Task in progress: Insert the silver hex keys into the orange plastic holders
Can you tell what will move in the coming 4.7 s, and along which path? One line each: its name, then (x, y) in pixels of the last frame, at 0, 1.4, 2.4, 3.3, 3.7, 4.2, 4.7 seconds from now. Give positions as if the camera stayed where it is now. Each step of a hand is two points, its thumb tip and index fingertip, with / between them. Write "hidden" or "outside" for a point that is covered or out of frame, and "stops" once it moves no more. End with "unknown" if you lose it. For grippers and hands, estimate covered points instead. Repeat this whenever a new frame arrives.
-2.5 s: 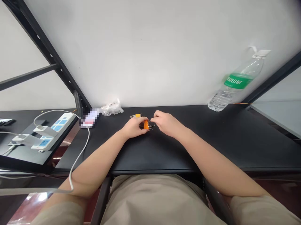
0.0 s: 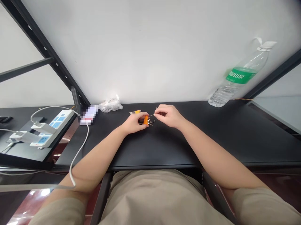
right hand: (156, 115)/(157, 118) (155, 120)/(153, 123) (156, 118)/(153, 121) (153, 118)/(150, 122) (151, 118)/(145, 118) (150, 123)/(147, 118) (151, 113)/(149, 115)

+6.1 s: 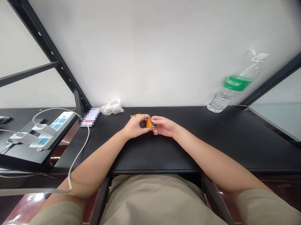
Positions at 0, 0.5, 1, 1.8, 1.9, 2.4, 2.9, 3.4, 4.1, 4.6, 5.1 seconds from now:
orange plastic hex key holder: (149, 123) (148, 122) (143, 116) (144, 118) (144, 118) (145, 119) (147, 120) (147, 125) (159, 117) (163, 116) (168, 115)
orange plastic hex key holder: (138, 115) (138, 115) (138, 115) (138, 115) (138, 115) (138, 115) (138, 115) (138, 115) (140, 116) (143, 120) (149, 123)
small silver hex key: hidden hidden (152, 126) (149, 122) (148, 122) (149, 121) (150, 118) hidden hidden hidden hidden
bunch of silver hex keys: (133, 116) (133, 116) (133, 116) (133, 116) (133, 116) (133, 116) (133, 116) (133, 116) (142, 117) (145, 120) (152, 122)
left hand: (150, 130)/(151, 120) (148, 128)/(150, 118) (143, 119)/(146, 113) (139, 123)/(147, 118) (138, 123)/(147, 118) (138, 122)/(147, 118) (145, 122)/(150, 113) (147, 126)/(152, 114) (141, 123)/(141, 113) (145, 125)/(145, 116) (153, 129)/(150, 116)
right hand: (152, 122)/(153, 123) (152, 121)/(153, 122) (157, 129)/(157, 130) (153, 127)/(152, 127) (153, 127)/(152, 127) (150, 124)/(150, 123) (149, 115)/(152, 118) (146, 122)/(149, 119) (160, 119)/(156, 115) (160, 117)/(157, 114) (149, 116)/(146, 119)

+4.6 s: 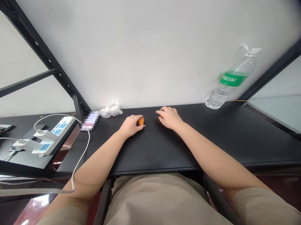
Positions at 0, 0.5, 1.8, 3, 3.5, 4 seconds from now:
orange plastic hex key holder: (141, 121) (147, 123) (146, 127) (143, 129) (141, 128) (135, 126)
bunch of silver hex keys: (143, 121) (150, 123) (150, 122) (147, 126) (146, 126) (149, 125)
left hand: (144, 126)/(144, 117) (152, 130)/(148, 116) (152, 129)/(146, 122) (149, 133)/(143, 128) (144, 131)/(141, 128) (140, 129)/(138, 122)
right hand: (159, 117)/(155, 114) (147, 117)/(145, 120) (150, 113)/(152, 117) (149, 122)/(149, 122) (151, 127)/(149, 125) (154, 122)/(151, 121)

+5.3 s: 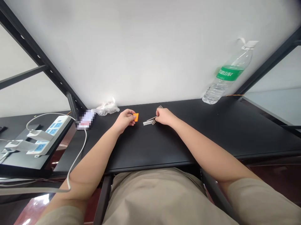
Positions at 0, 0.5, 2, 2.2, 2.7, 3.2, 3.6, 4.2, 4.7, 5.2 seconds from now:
orange plastic hex key holder: (136, 117) (136, 116) (141, 121) stops
large silver hex key: (151, 119) (144, 113) (143, 117) (143, 118) (141, 117) (141, 116) (140, 116) hidden hidden hidden
silver hex key: hidden hidden hidden hidden hidden (152, 119) (145, 117) (145, 119) (144, 120) hidden
left hand: (137, 118)/(135, 114) (137, 116)/(135, 114) (145, 128)/(144, 119) (145, 129)/(144, 122) (144, 126)/(142, 122) (143, 127)/(141, 120) (143, 126)/(141, 119) (145, 129)/(141, 125) (146, 128)/(143, 125) (144, 127)/(139, 126)
right hand: (157, 119)/(157, 117) (150, 115)/(149, 115) (147, 120)/(143, 122) (147, 120)/(142, 121) (155, 118)/(153, 119) (158, 120)/(156, 118) (151, 117)/(148, 118) (150, 119)/(145, 120) (148, 123)/(145, 121) (155, 121)/(155, 123)

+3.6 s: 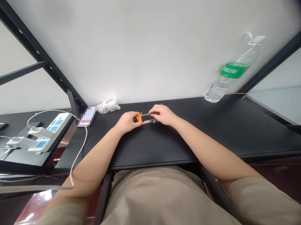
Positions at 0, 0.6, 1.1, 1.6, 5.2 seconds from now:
left hand: (144, 124)/(142, 117) (146, 127)/(142, 123) (147, 126)/(144, 123) (145, 125)/(140, 124) (144, 124)/(143, 119)
right hand: (153, 115)/(150, 116) (151, 117)/(146, 118) (149, 121)/(146, 119) (156, 119)/(156, 121) (146, 126)/(143, 126)

